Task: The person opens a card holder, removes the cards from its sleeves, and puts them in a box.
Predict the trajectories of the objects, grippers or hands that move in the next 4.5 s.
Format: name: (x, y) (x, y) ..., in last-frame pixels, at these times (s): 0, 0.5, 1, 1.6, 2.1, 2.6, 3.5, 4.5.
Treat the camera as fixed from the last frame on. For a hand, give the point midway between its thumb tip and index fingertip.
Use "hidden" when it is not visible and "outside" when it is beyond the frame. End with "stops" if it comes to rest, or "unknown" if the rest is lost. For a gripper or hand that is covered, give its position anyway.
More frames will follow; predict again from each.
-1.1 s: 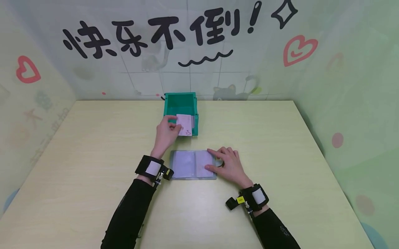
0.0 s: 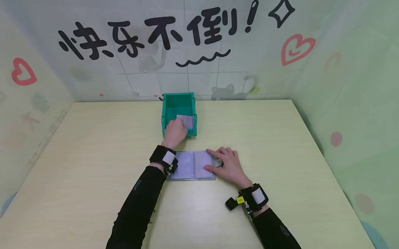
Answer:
left hand: (182, 129) (183, 130) (185, 137) (184, 157) (184, 157) (184, 155) (179, 153) (192, 158)
right hand: (204, 158) (203, 158) (204, 156) (201, 155) (204, 155) (198, 156) (196, 161) (204, 157)

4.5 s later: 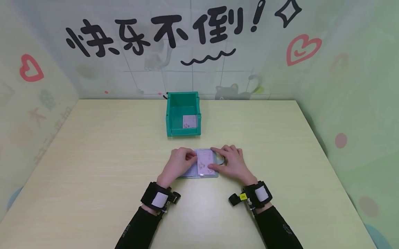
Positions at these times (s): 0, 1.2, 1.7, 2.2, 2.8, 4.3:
pink patterned card: (206, 162) (205, 162) (204, 162) (201, 161) (193, 160) (185, 124)
left hand: (195, 156) (195, 155) (194, 155) (192, 154) (185, 153) (179, 120)

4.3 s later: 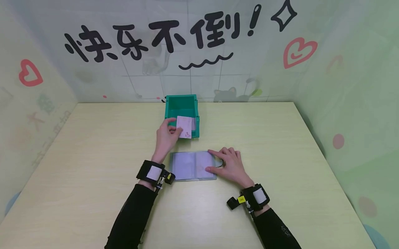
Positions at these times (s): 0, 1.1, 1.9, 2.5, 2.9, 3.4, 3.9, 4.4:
left hand: (178, 124) (183, 127) (184, 131) (188, 155) (188, 162) (188, 162) (188, 162) (186, 153)

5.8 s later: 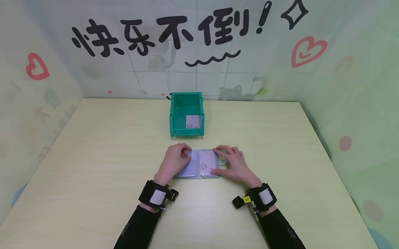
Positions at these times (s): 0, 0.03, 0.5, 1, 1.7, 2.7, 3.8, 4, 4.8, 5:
pink patterned card: (208, 163) (208, 163) (207, 163) (206, 163) (205, 162) (193, 162) (190, 128) (190, 122) stops
left hand: (189, 153) (190, 153) (196, 155) (196, 155) (195, 154) (186, 154) (182, 122) (182, 117) (186, 117) (188, 123)

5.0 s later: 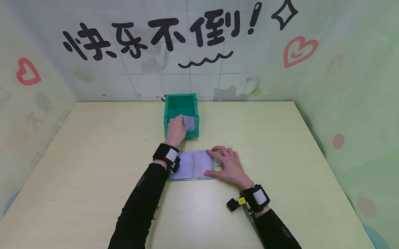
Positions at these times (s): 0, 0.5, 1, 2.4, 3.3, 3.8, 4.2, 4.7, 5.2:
left hand: (183, 125) (184, 128) (187, 135) (190, 164) (190, 158) (188, 156) (181, 155) (179, 154) (191, 158)
right hand: (204, 160) (204, 161) (204, 159) (200, 155) (200, 160) (196, 162) (201, 159) stops

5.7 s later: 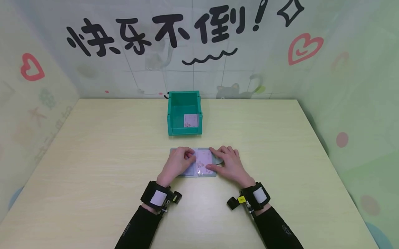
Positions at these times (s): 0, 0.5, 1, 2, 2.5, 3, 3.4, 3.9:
pink patterned card: (204, 162) (203, 162) (203, 161) (198, 161) (193, 160) (185, 153) (186, 132) (187, 118)
left hand: (193, 155) (193, 154) (194, 154) (191, 154) (185, 153) (179, 145) (179, 126) (182, 116)

